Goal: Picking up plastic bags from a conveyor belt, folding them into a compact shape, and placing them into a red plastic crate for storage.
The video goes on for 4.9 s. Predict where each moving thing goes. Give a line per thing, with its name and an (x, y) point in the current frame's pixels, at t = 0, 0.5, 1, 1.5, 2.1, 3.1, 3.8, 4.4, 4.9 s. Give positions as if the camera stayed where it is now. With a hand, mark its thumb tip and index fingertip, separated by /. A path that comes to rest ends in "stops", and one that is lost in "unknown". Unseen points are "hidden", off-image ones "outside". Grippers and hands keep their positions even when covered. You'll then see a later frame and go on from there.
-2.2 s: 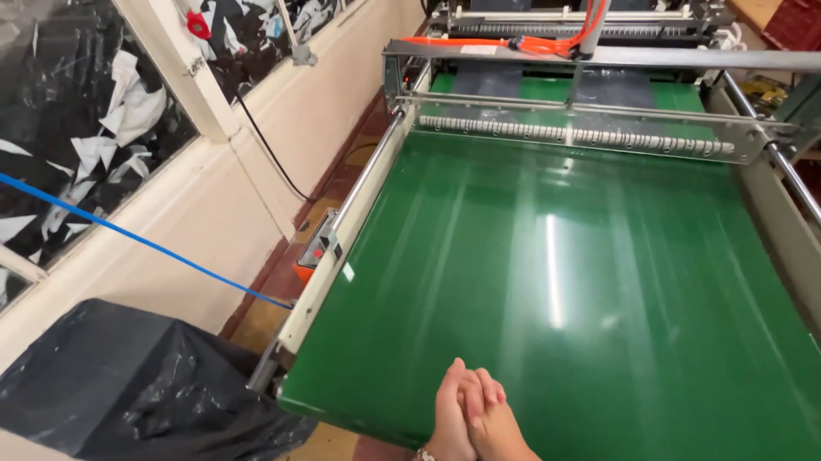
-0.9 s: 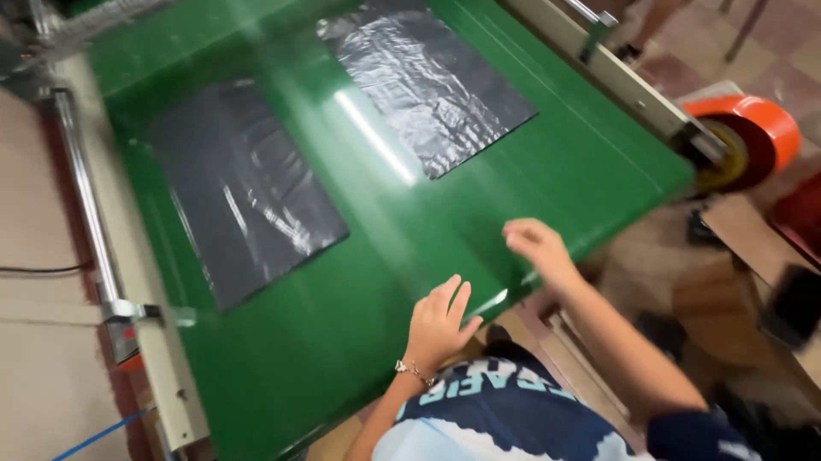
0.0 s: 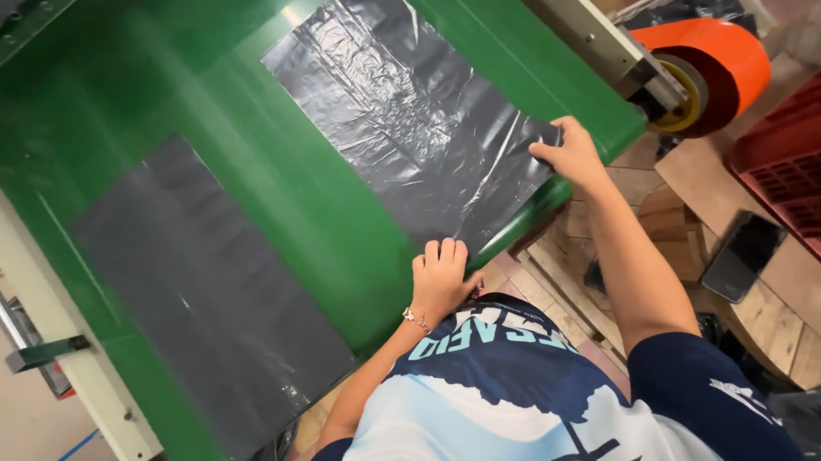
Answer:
black plastic bag: (410, 125) (414, 93) (399, 118) (393, 137) (401, 162) (407, 171) (456, 156) (449, 160) (449, 160)
black plastic bag: (212, 297) (212, 297) (212, 297) (212, 297) (212, 297) (212, 297) (212, 297) (212, 297) (229, 310)
left hand: (480, 270)/(458, 246) (406, 270)/(406, 271) (319, 127)/(313, 129) (357, 142)/(353, 137) (317, 209)/(348, 194) (411, 240)/(391, 220) (421, 151)/(410, 167) (394, 216)/(368, 204) (289, 437)/(249, 407)
right hand: (531, 150)/(547, 133) (568, 191)/(523, 165) (420, 70)/(427, 60) (410, 78)/(414, 64) (482, 145)/(477, 145) (433, 178)/(416, 137) (485, 169)/(475, 172) (484, 199)/(485, 176) (352, 383)/(294, 371)

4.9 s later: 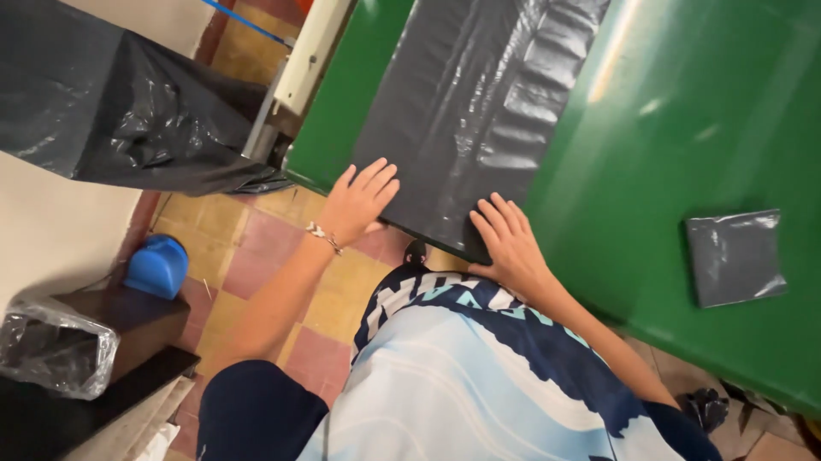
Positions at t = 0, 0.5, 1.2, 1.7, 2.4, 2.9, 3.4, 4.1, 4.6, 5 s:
black plastic bag: (735, 257) (735, 257) (735, 257) (735, 257) (735, 257) (735, 257) (735, 257) (760, 267) hidden hidden
black plastic bag: (475, 109) (499, 57) (512, 38) (501, 44) (498, 40) (516, 88) (522, 88) (696, 235) (708, 245) (697, 244)
left hand: (376, 228)/(401, 182) (428, 50)/(433, 43) outside outside (431, 52)/(426, 44) (506, 79)/(494, 93) (531, 54)/(512, 36) (723, 217)/(713, 201) (738, 228)/(725, 211) (728, 230)/(745, 218)
right hand: (472, 268)/(472, 214) (543, 154)/(556, 147) outside (586, 11)/(588, 4) (552, 86)/(550, 74) (491, 124)/(482, 111) (535, 111)/(530, 109) (739, 281)/(793, 291) (763, 289)/(808, 289) (737, 285)/outside

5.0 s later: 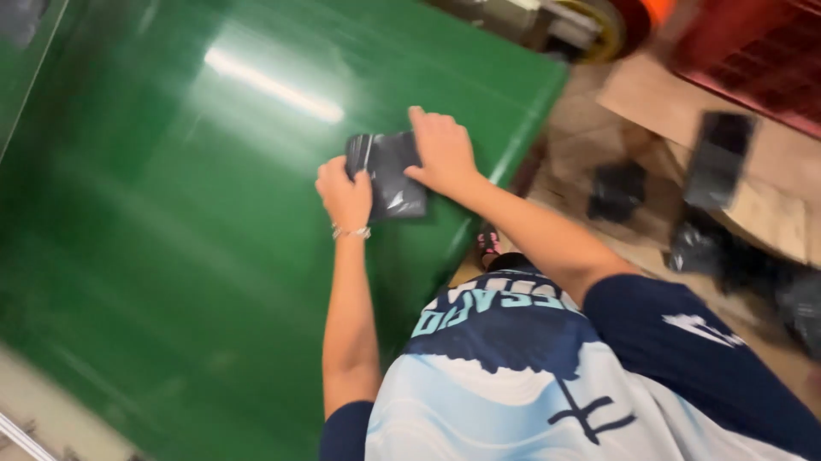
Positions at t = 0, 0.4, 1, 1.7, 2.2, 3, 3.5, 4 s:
black plastic bag: (387, 174) (467, 241) outside outside outside outside hidden hidden
left hand: (360, 177)/(348, 165) (438, 233)/(443, 221) (478, 248)/(472, 226) (584, 205)/(575, 195) unknown
right hand: (407, 177)/(412, 114) (482, 236)/(471, 191) outside outside outside outside unknown

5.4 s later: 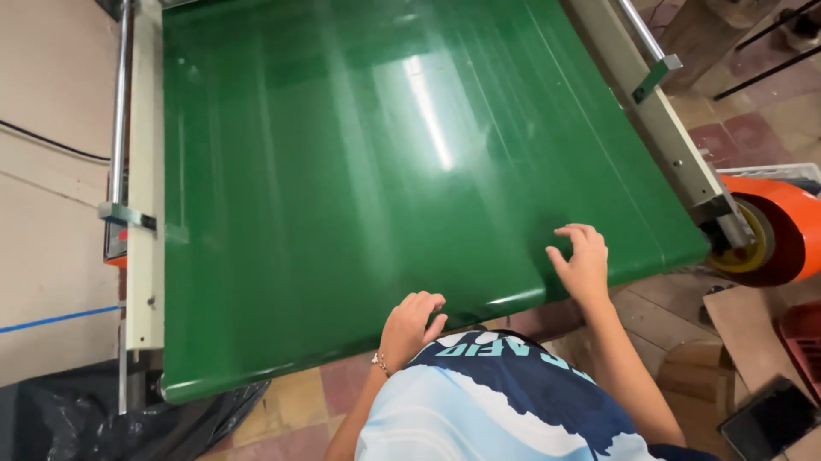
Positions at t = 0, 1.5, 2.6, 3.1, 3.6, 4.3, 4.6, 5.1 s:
black plastic bag: hidden (500, 179) (501, 163) (483, 169) (480, 177) (485, 195) stops
left hand: (445, 315)/(442, 305) (504, 321)/(509, 276) (439, 163)/(435, 163) (418, 133)/(414, 139) (452, 138)/(459, 150) (410, 189)/(411, 189) (486, 193)/(473, 161) (460, 243)/(456, 213)
right hand: (550, 250)/(557, 235) (580, 248)/(623, 240) (572, 155)/(567, 139) (520, 111)/(527, 99) (515, 117)/(515, 107) (551, 200)/(543, 191) (480, 182)/(481, 159) (494, 198)/(502, 155)

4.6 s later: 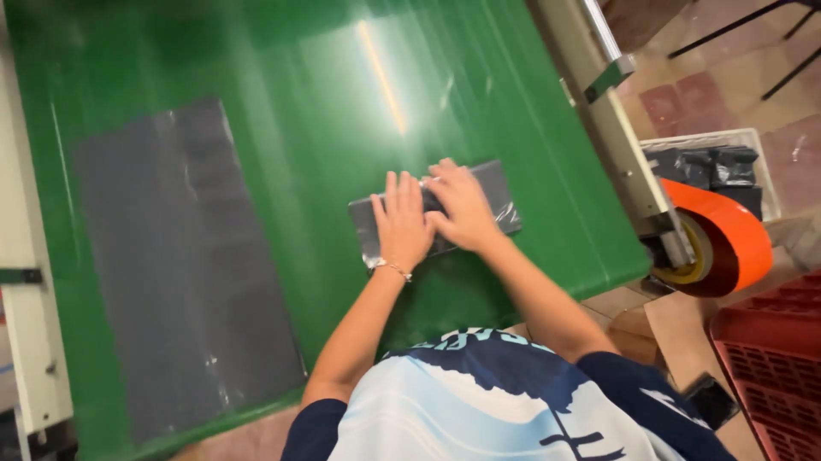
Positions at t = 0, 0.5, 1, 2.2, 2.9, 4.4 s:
black plastic bag: (434, 214) (436, 212) (461, 231) (465, 220) stops
black plastic bag: (190, 269) (190, 269) (190, 269) (191, 275) (205, 309) (190, 294)
left hand: (432, 217)/(415, 182) (406, 271)/(399, 240) (449, 227)/(449, 247) (281, 391)/(234, 362) (269, 407)/(243, 363) (254, 371)/(248, 365)
right hand: (423, 211)/(423, 183) (441, 221)/(449, 172) (457, 284)/(447, 271) (312, 373)/(259, 344) (281, 329)/(280, 316) (283, 361)/(228, 339)

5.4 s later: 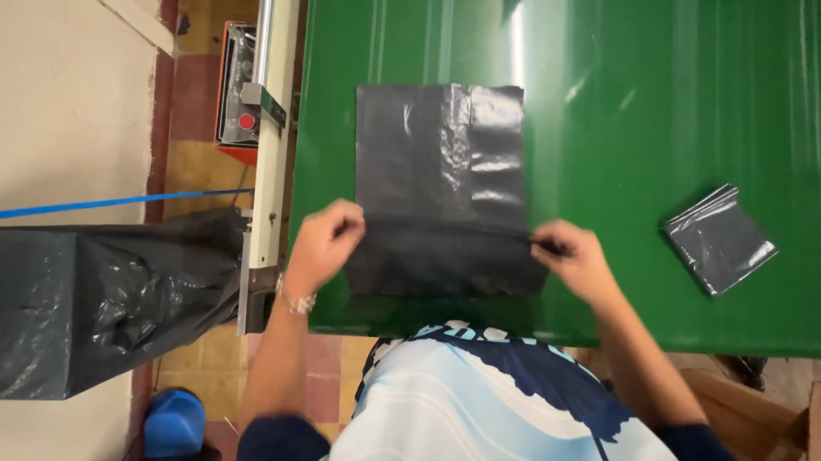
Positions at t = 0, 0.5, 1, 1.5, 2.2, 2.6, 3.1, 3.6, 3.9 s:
black plastic bag: (720, 239) (720, 239) (720, 239) (720, 239) (720, 239) (720, 239) (720, 239) (731, 259) hidden
black plastic bag: (441, 199) (446, 181) (440, 200) (440, 222) (486, 233) (484, 231) (515, 239) (753, 242) (723, 236)
left hand: (363, 228)/(363, 229) (378, 114)/(370, 112) (341, 157)/(395, 164) (383, 271)/(373, 237) (450, 179)/(459, 215) (472, 212)/(464, 199) (514, 208)/(512, 205) (751, 204)/(753, 185) (712, 202)/(701, 179)
right hand: (533, 251)/(534, 242) (502, 123)/(518, 91) (495, 162)/(500, 157) (504, 250)/(500, 247) (498, 270)/(488, 274) (489, 251)/(489, 253) (524, 265)/(524, 249) (782, 259)/outside (771, 254)/(795, 230)

